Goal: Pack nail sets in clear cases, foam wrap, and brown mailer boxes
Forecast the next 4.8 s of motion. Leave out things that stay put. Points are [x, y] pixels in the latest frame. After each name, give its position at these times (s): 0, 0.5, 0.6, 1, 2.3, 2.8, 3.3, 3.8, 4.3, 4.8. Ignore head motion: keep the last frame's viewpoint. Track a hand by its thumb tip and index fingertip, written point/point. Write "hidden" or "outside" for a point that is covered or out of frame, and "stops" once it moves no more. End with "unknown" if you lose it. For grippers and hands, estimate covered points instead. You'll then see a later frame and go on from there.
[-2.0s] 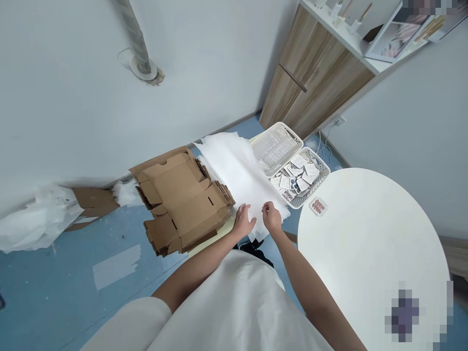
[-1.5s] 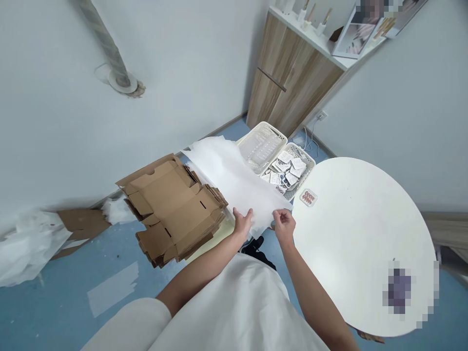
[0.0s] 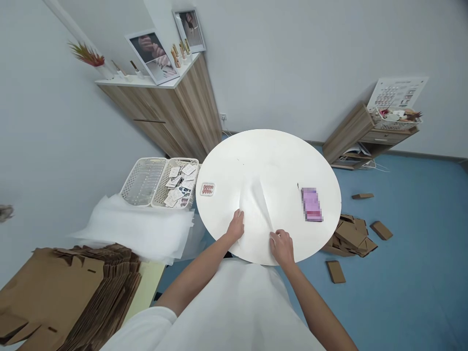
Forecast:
clear case with nail set: [208, 189] [208, 189] [208, 189] [208, 189] [209, 190] [245, 206] [257, 220] stops
left hand: [241, 226]/[244, 212] [244, 237]/[248, 224] [244, 235]/[247, 223] [243, 230]/[246, 217] [205, 201]/[202, 191] [236, 219]/[236, 205] [250, 232]/[250, 218] [247, 243]/[249, 233] [239, 239]/[244, 241] [242, 225]/[243, 225]
right hand: [272, 240]/[269, 233] [269, 239]/[267, 224] [268, 240]/[268, 225] [267, 234]/[268, 220] [209, 203]/[212, 192] [248, 222]/[248, 212] [265, 236]/[263, 224] [259, 248]/[259, 242] [256, 251]/[257, 247] [269, 235]/[268, 237]

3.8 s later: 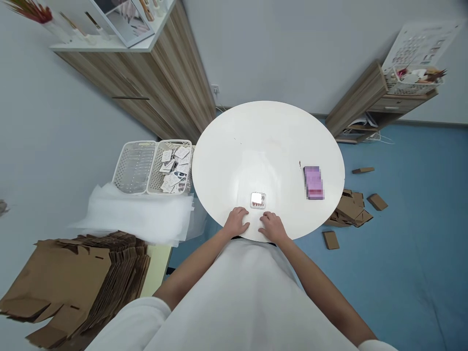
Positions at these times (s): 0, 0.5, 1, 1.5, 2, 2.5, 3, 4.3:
white foam wrap sheet: [255, 190] [257, 192] [256, 190] [258, 192] [257, 195] [254, 195] [254, 197] [254, 201]
left hand: [248, 223]/[250, 213] [240, 220]/[245, 222] [243, 206]/[243, 206] [244, 213]/[252, 209] [245, 224]/[251, 212] [246, 217]/[247, 214] [242, 207]/[239, 209] [243, 214]/[246, 209]
right hand: [260, 227]/[260, 221] [257, 230]/[258, 226] [270, 214]/[269, 216] [265, 217]/[260, 212] [255, 224]/[257, 217] [256, 214]/[257, 214] [265, 208]/[265, 208] [255, 216]/[256, 213]

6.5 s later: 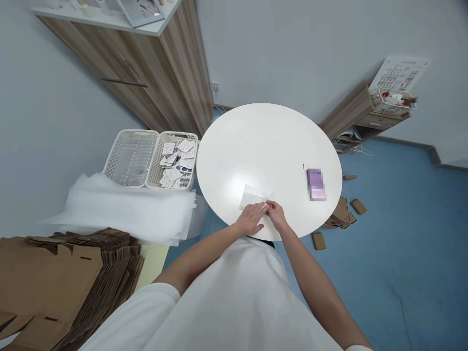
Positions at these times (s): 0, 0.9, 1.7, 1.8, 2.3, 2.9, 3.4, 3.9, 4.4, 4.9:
white foam wrap sheet: [256, 200] [248, 202] [255, 199] [255, 199] [255, 201] [253, 208] [255, 205] [254, 201] [255, 200] [244, 193]
right hand: [267, 207]/[266, 202] [257, 214]/[257, 205] [259, 209]/[256, 206] [258, 207]/[257, 207] [260, 212]/[256, 207] [257, 220]/[254, 208] [260, 205]/[259, 208] [262, 205]/[263, 199] [267, 207]/[267, 202] [251, 198]/[253, 197]

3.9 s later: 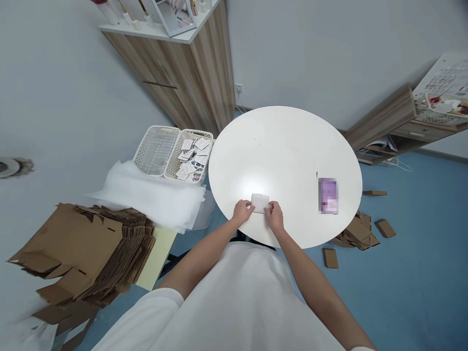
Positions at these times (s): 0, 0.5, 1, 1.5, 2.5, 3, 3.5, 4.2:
white foam wrap sheet: [260, 203] [261, 203] [251, 194] [224, 164] stops
brown cardboard mailer box: [72, 252] [72, 252] [72, 252] [72, 252] [72, 252] [72, 252] [67, 256] [45, 264]
left hand: [254, 207]/[252, 205] [253, 205]/[250, 199] [245, 199]/[243, 194] [221, 174]/[219, 168] [214, 209]/[215, 204] [163, 255]/[164, 245] [107, 265]/[104, 262] [86, 268]/[98, 263]
right hand: [267, 208]/[269, 203] [271, 211]/[272, 206] [257, 200]/[259, 199] [228, 174]/[232, 171] [226, 198]/[227, 194] [179, 229]/[176, 224] [117, 226]/[114, 216] [81, 241]/[99, 234]

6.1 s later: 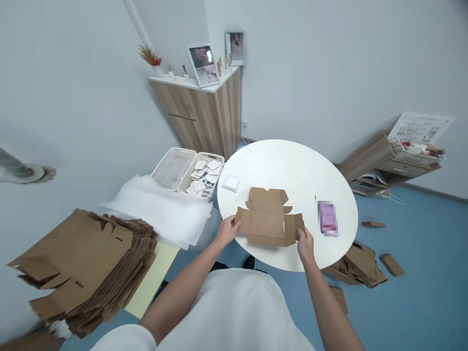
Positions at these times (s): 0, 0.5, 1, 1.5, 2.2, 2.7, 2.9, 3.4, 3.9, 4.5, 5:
brown cardboard mailer box: [267, 216] [276, 212] [277, 209] [278, 213] [278, 213] [277, 213] [276, 213] stops
left hand: [239, 223]/[240, 222] [252, 216]/[250, 210] [259, 239]/[264, 227] [262, 232]/[268, 233] [264, 237]/[274, 209] [271, 240]/[273, 213] [261, 227]/[251, 208] [251, 222]/[251, 217] [257, 220]/[254, 218] [255, 222]/[253, 217] [260, 240]/[262, 210]
right hand: [299, 230]/[294, 228] [298, 238]/[301, 232] [299, 227]/[307, 221] [294, 212]/[292, 208] [293, 219]/[288, 216] [279, 241]/[279, 216] [279, 239]/[279, 214] [278, 237]/[278, 212] [274, 242]/[275, 215] stops

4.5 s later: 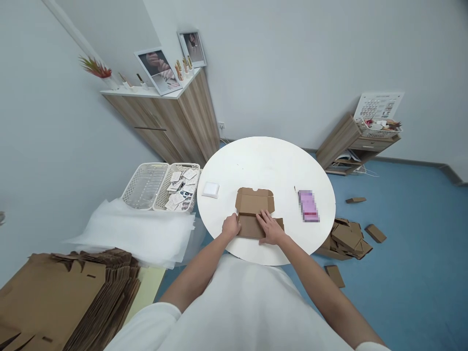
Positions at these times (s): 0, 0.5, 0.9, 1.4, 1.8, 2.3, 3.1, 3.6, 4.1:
brown cardboard mailer box: [254, 213] [254, 212] [257, 211] [256, 210] [262, 210] [266, 208] [270, 206] [270, 205] [268, 202]
left hand: [239, 225]/[237, 219] [245, 242]/[244, 211] [249, 239]/[245, 210] [253, 241]/[247, 210] [258, 238]/[249, 211] [261, 231]/[250, 210] [265, 228]/[253, 210] [263, 225]/[252, 209] [238, 214]/[235, 206]
right hand: [260, 245]/[257, 215] [260, 242]/[258, 214] [281, 228]/[289, 220] [270, 225]/[273, 219] [278, 228]/[278, 224] [278, 224]/[281, 221] [281, 221]/[284, 215] [281, 219]/[287, 210] [261, 211]/[268, 199]

